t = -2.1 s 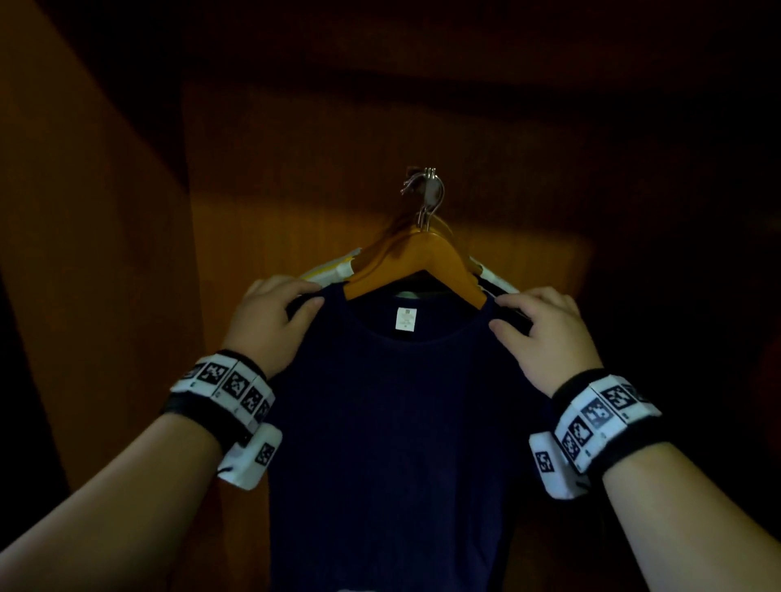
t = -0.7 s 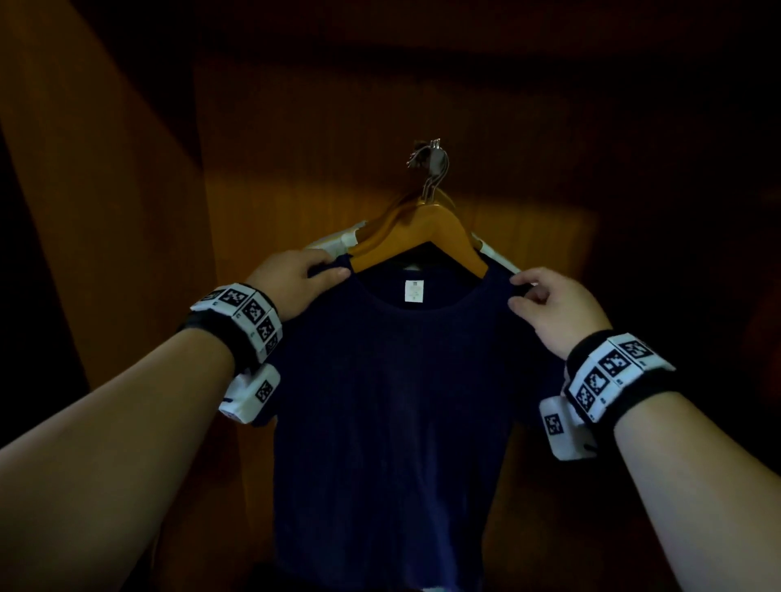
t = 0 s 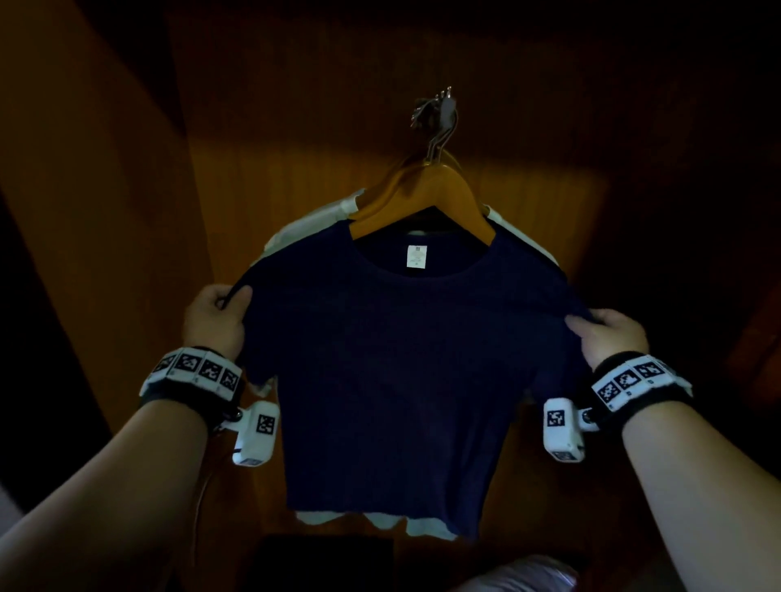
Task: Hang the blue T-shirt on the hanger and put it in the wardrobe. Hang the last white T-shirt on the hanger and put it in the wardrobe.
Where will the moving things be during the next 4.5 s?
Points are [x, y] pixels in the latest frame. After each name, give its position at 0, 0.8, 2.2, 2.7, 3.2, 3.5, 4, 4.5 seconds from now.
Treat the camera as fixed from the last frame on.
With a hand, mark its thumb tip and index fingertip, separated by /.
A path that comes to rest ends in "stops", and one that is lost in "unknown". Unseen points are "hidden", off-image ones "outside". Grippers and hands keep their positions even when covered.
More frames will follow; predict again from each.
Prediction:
navy blue T-shirt: [398, 371] [388, 374] [263, 485] hidden hidden hidden hidden hidden
left hand: [246, 287]/[246, 301] [324, 287]/[297, 245] unknown
right hand: [569, 317]/[573, 311] [502, 295]/[532, 251] outside unknown

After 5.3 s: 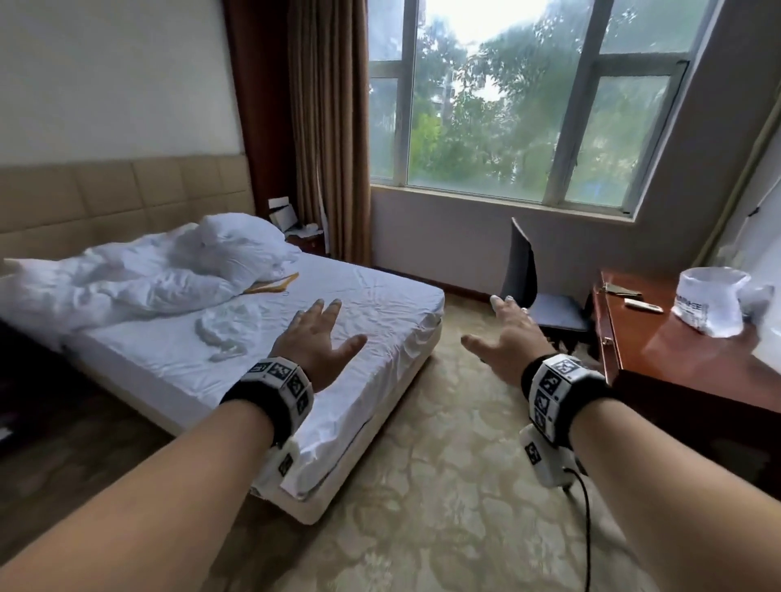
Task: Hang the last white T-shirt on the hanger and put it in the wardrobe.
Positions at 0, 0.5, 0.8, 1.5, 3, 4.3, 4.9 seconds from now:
white T-shirt: [234, 327] [234, 327] [234, 327] [234, 327] [234, 327] [243, 321] [248, 319]
left hand: [362, 333]/[335, 298] [381, 250]/[362, 233] [385, 233]/[371, 219] [330, 242]/[309, 236] [243, 318]/[227, 326] [271, 340]/[270, 349] [255, 314]/[248, 318]
right hand: [463, 334]/[496, 296] [445, 252]/[468, 228] [436, 239]/[456, 221] [373, 235]/[379, 224] [253, 304]/[244, 301] [245, 307]/[235, 305] [272, 319]/[259, 324]

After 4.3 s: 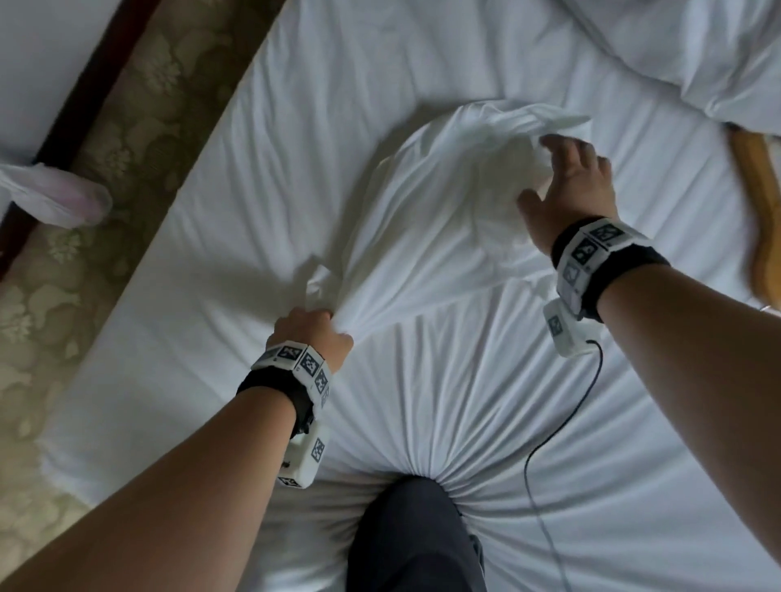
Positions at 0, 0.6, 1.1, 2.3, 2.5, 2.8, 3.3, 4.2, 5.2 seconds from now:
white T-shirt: [445, 214] [437, 233] [421, 309] hidden hidden hidden hidden hidden hidden
left hand: [342, 339]/[328, 334] [425, 261]/[425, 234] [416, 279]/[398, 277] unknown
right hand: [525, 191]/[544, 143] [456, 318]/[450, 269] [444, 355]/[408, 321] unknown

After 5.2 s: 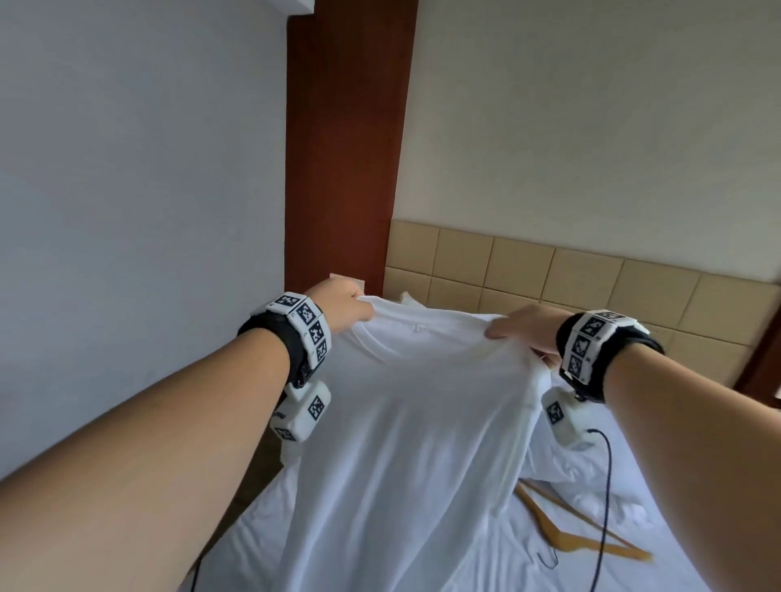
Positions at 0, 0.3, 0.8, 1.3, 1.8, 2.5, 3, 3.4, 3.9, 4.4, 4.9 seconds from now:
white T-shirt: [403, 458] [426, 526] [474, 574] [488, 582] outside outside outside [470, 576] [440, 546] [389, 541] [398, 537]
wooden hanger: [567, 527] [567, 527] [567, 527] [567, 527] [560, 529] [545, 542] [543, 541] [532, 509] [519, 402] [506, 342] [505, 347]
left hand: [368, 314]/[355, 311] [392, 402]/[386, 404] [442, 484]/[445, 489] [467, 517]/[457, 527] [462, 544]/[452, 538] [441, 543]/[435, 550] [443, 545]/[438, 557] [438, 516]/[437, 515] [441, 461]/[428, 473] [384, 416]/[375, 434] [389, 413]/[400, 410]
right hand: [480, 339]/[491, 348] [483, 429]/[501, 446] [514, 508]/[534, 536] [566, 563]/[571, 550] [574, 565]/[564, 538] [535, 568]/[546, 556] [535, 570]/[545, 556] [531, 521]/[547, 535] [538, 418]/[522, 422] [537, 367]/[496, 364] [535, 380]/[495, 368]

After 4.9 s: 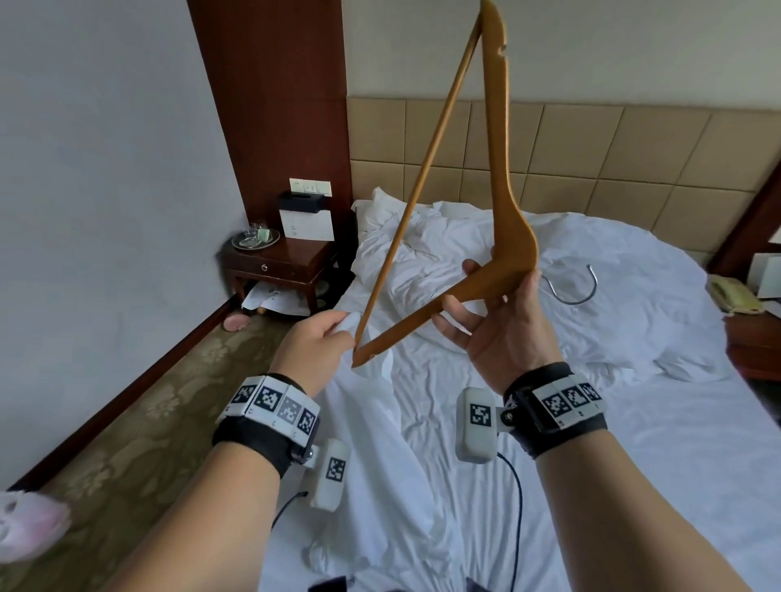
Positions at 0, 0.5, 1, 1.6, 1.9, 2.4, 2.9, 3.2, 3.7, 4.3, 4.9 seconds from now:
white T-shirt: [378, 470] [376, 467] [383, 463] [391, 467] [406, 469] [384, 478] [382, 462] [385, 466] [399, 479] [393, 477] [387, 425]
wooden hanger: [488, 232] [467, 261] [433, 287] [415, 361] [423, 375] [422, 326] [424, 350] [419, 373] [427, 397] [432, 404] [401, 280]
left hand: [351, 335]/[364, 330] [357, 345]/[363, 337] [358, 351]/[374, 351] [354, 392]/[356, 394] [349, 407]/[371, 392] [359, 397]/[377, 382] [359, 389]/[381, 373] [352, 396]/[361, 389] [320, 402]/[343, 388] [311, 397]/[330, 396] [343, 312]/[347, 304]
right hand: [529, 268]/[476, 261] [487, 282]/[453, 282] [425, 312]/[429, 314] [439, 382]/[442, 378] [457, 395]/[460, 392] [433, 351]/[438, 355] [429, 373]/[432, 371] [440, 393]/[440, 391] [471, 414]/[479, 408] [476, 412]/[482, 402] [432, 291]/[441, 279]

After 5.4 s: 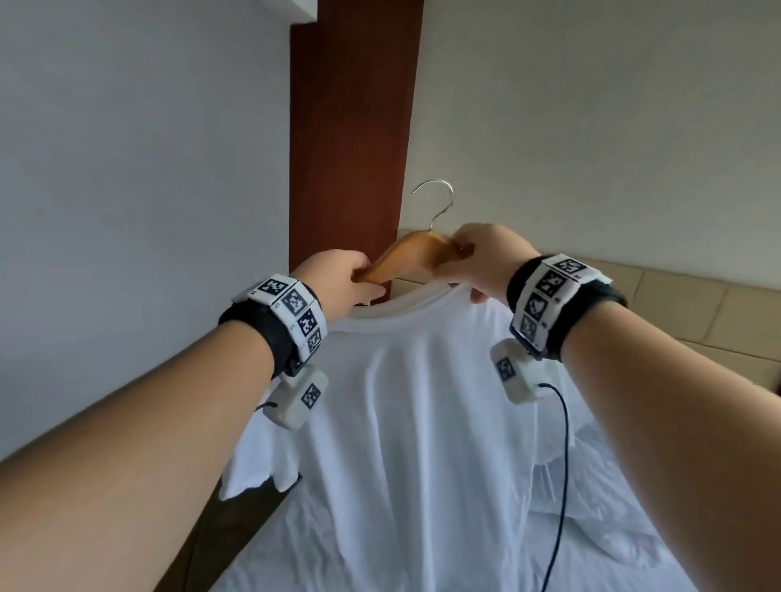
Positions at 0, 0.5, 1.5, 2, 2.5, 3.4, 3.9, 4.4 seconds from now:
white T-shirt: [409, 446] [373, 437] [367, 437] [374, 469] [372, 533] [382, 576] [395, 589] [353, 571]
wooden hanger: [415, 254] [397, 254] [342, 231] [413, 276] [412, 363] [403, 396] [405, 458] [340, 463]
left hand: [386, 287]/[366, 291] [358, 281]/[337, 292] [305, 268]/[284, 282] [367, 309]/[347, 308] [334, 379]/[329, 365] [353, 426]/[346, 414] [368, 488]/[355, 495] [310, 500]/[288, 531]
right hand: [433, 273]/[447, 265] [473, 296]/[475, 301] [553, 333]/[544, 340] [447, 328]/[455, 297] [438, 394]/[448, 405] [427, 423]/[444, 400] [430, 487]/[448, 500] [366, 477]/[381, 481]

